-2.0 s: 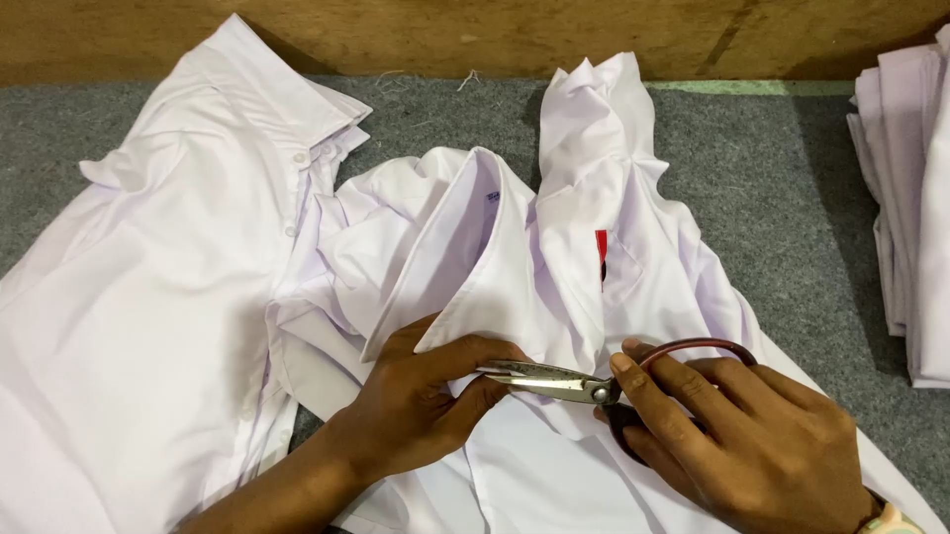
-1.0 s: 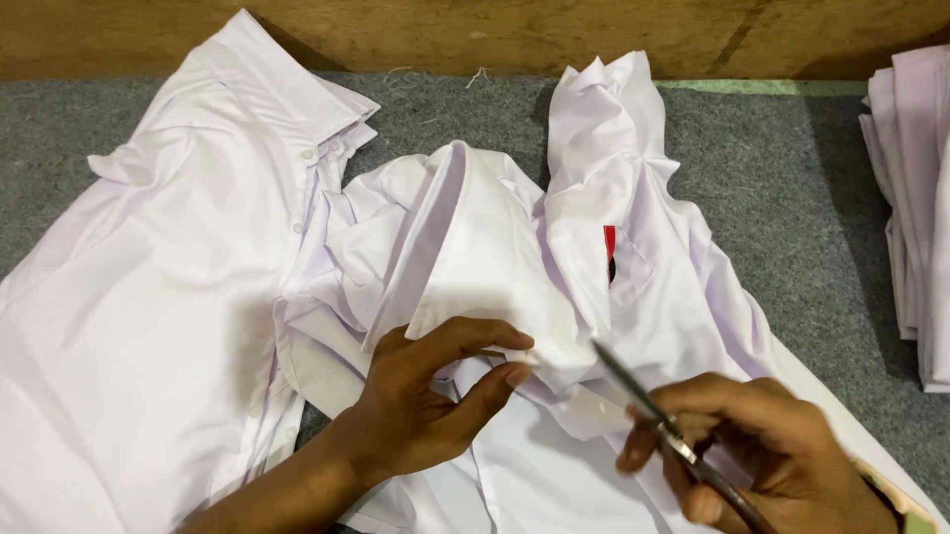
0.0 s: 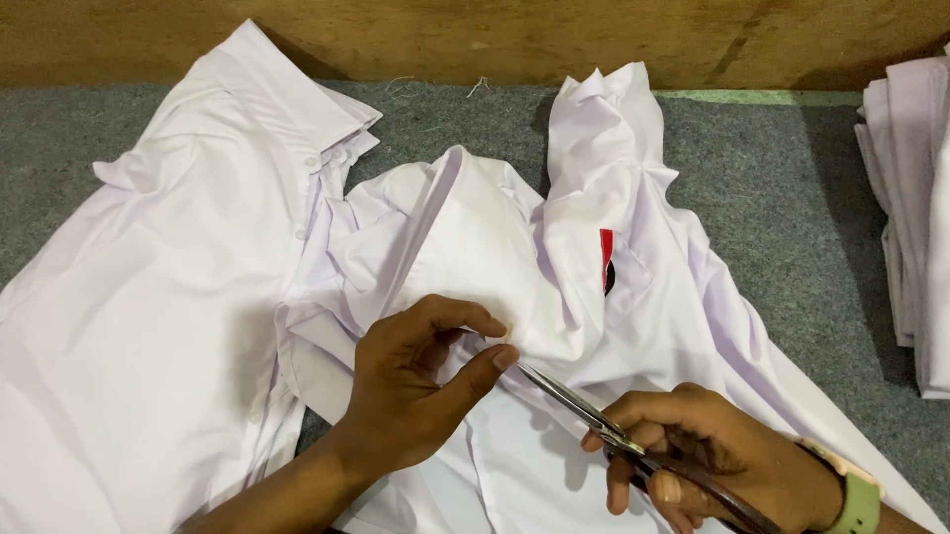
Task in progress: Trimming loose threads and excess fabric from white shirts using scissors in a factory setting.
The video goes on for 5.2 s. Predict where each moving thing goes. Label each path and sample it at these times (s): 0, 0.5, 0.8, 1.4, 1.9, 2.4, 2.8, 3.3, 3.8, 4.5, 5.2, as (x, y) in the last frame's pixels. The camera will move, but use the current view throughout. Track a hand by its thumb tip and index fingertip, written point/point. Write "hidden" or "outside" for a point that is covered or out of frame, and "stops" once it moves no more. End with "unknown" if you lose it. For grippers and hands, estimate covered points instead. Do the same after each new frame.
scissors with dark red handles: (622, 442) (624, 440) (628, 434) (630, 423) (629, 428) (625, 429) (626, 429) (621, 428) (618, 425) (610, 420) (609, 424)
left hand: (509, 351)/(496, 331) (514, 357)/(501, 340) (514, 356)/(495, 340) (519, 365)/(500, 345) (528, 369)/(500, 365) (531, 371)/(494, 364) (525, 367)/(497, 361) (514, 367)/(511, 349) (520, 361)/(526, 338) (516, 357)/(535, 335) (511, 371)/(536, 343)
right hand: (652, 477)/(585, 449) (660, 477)/(584, 445) (660, 469)/(588, 443) (665, 465)/(590, 440) (670, 470)/(591, 452) (670, 468)/(585, 459) (682, 447)/(581, 461) (674, 439)/(585, 467) (659, 429)/(591, 471) (641, 431)/(574, 444) (640, 441)/(573, 452)

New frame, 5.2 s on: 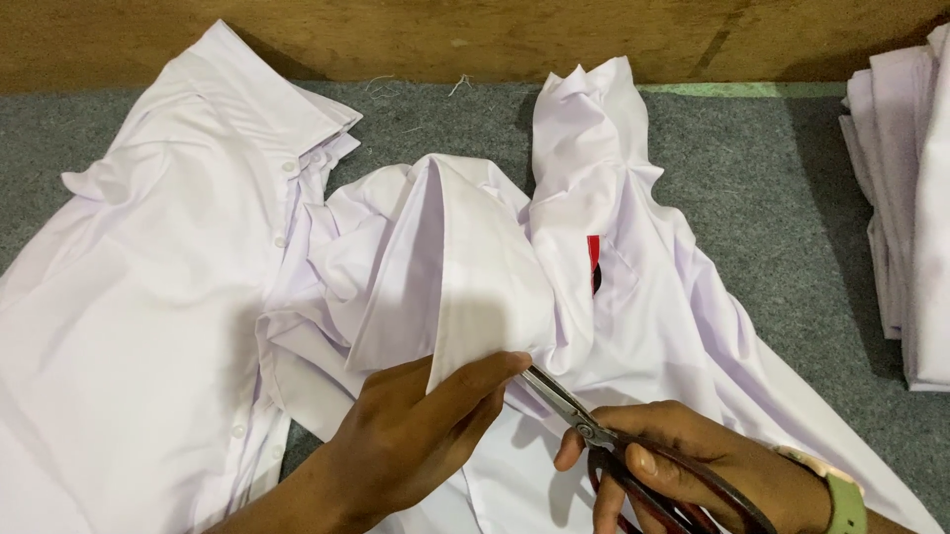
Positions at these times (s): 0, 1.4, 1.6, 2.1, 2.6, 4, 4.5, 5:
scissors with dark red handles: (597, 435) (596, 435) (595, 436) (598, 434) (598, 440) (612, 458) stops
left hand: (497, 384)/(521, 356) (502, 387)/(526, 370) (503, 387)/(528, 373) (505, 377)/(520, 360) (491, 350)/(498, 326) (507, 387)/(500, 349) stops
right hand: (627, 453)/(562, 463) (627, 456)/(576, 484) (625, 452)/(577, 485) (626, 458)/(580, 483) (614, 480)/(579, 481) (648, 521)/(591, 493) (635, 519)/(591, 495) (650, 514)/(588, 498)

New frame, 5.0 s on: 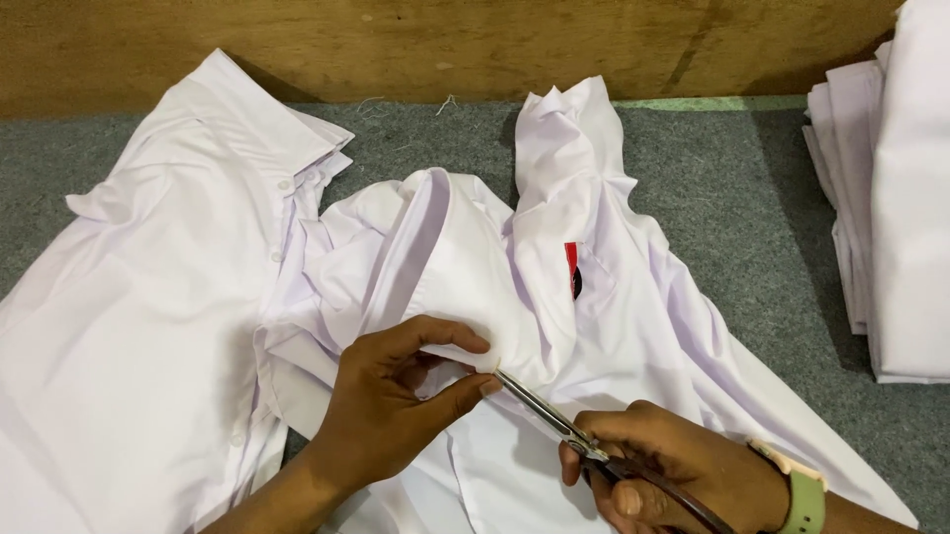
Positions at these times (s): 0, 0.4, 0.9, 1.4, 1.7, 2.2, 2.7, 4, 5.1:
scissors with dark red handles: (588, 448) (587, 441) (585, 433) (585, 433) (583, 432) (580, 430) stops
left hand: (495, 382)/(484, 351) (497, 376)/(483, 350) (495, 374)/(483, 339) (498, 374)/(489, 347) (497, 374)/(491, 348) (496, 372)/(494, 348) (497, 377)/(497, 352) (499, 386)/(509, 364) (483, 392)/(520, 378)
right hand: (620, 494)/(570, 488) (625, 455)/(573, 495) (630, 432)/(569, 490) (622, 431)/(569, 490) (621, 428)/(569, 489) (620, 427)/(562, 485) (629, 429)/(564, 487) (604, 439)/(566, 493) (604, 449)/(558, 487)

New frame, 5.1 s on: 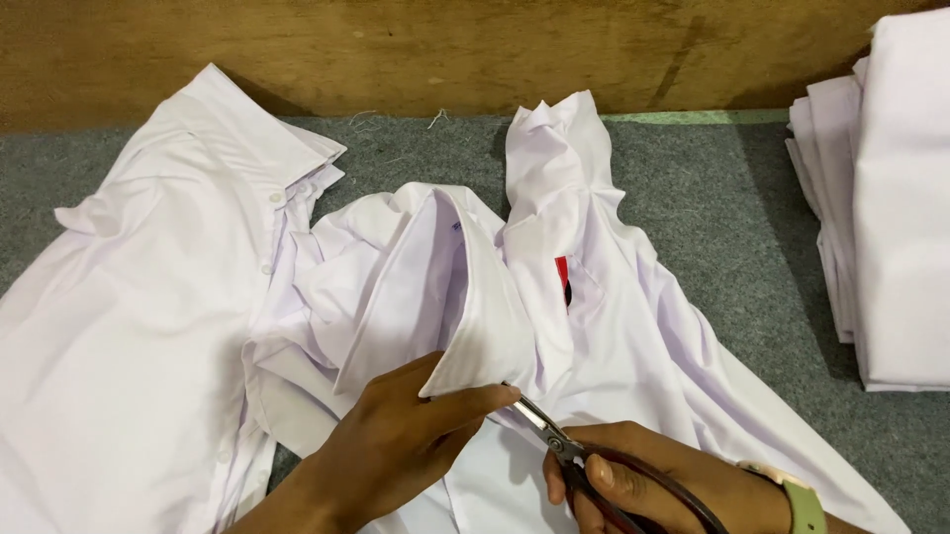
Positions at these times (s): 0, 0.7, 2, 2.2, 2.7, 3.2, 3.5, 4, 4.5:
left hand: (474, 407)/(510, 392) (477, 385)/(482, 366) (482, 389)/(488, 362) (483, 394)/(488, 365) (491, 412)/(503, 382) (489, 415)/(504, 387) (489, 410)/(504, 388) (491, 410)/(503, 375) (448, 390)/(467, 361)
right hand: (594, 464)/(549, 504) (609, 471)/(564, 524) (612, 448)/(572, 510) (602, 449)/(572, 508) (591, 454)/(555, 509) (587, 464)/(549, 507) (577, 459)/(545, 507) (589, 455)/(553, 515) (613, 459)/(546, 517)

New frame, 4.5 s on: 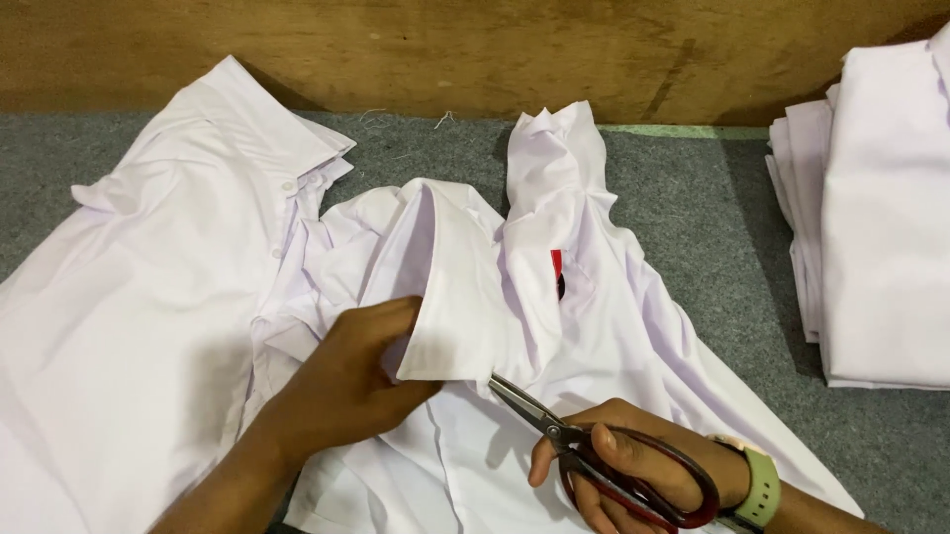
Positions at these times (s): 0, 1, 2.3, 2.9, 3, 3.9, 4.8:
scissors with dark red handles: (560, 435) (558, 439) (582, 435) (555, 385) (556, 385) (525, 460) (571, 369)
white shirt with red patch: (520, 359) (515, 360) (512, 356) (514, 350) (513, 349) (505, 373) (517, 383)
left hand: (453, 365)/(471, 340) (468, 398)/(448, 388) (469, 350)/(416, 390) (458, 339)/(455, 334) (454, 335)/(453, 298) (421, 333)/(430, 256) (461, 372)/(476, 346)
right hand: (599, 429)/(535, 487) (587, 427)/(539, 494) (561, 483)/(562, 416) (567, 419)/(554, 346) (566, 418)/(551, 346) (549, 482)/(514, 427) (573, 401)/(574, 339)

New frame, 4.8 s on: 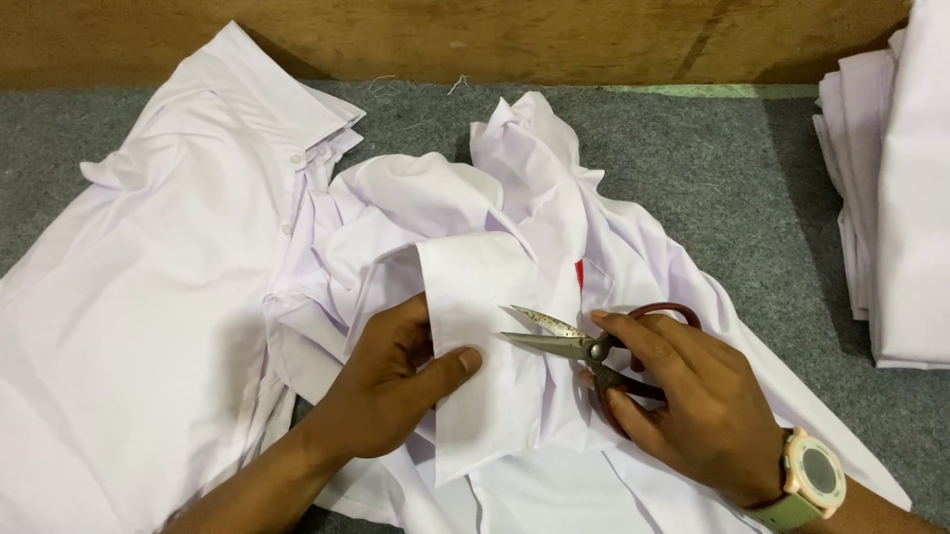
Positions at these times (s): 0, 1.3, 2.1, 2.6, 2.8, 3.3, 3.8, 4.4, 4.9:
left hand: (480, 353)/(495, 326) (476, 349)/(501, 316) (474, 353)/(489, 347) (478, 357)/(500, 345) (477, 358)/(504, 338) (475, 358)/(502, 338) (474, 355)/(500, 326) stops
right hand: (599, 383)/(600, 319) (617, 375)/(606, 321) (612, 377)/(606, 321) (605, 390)/(600, 328) stops

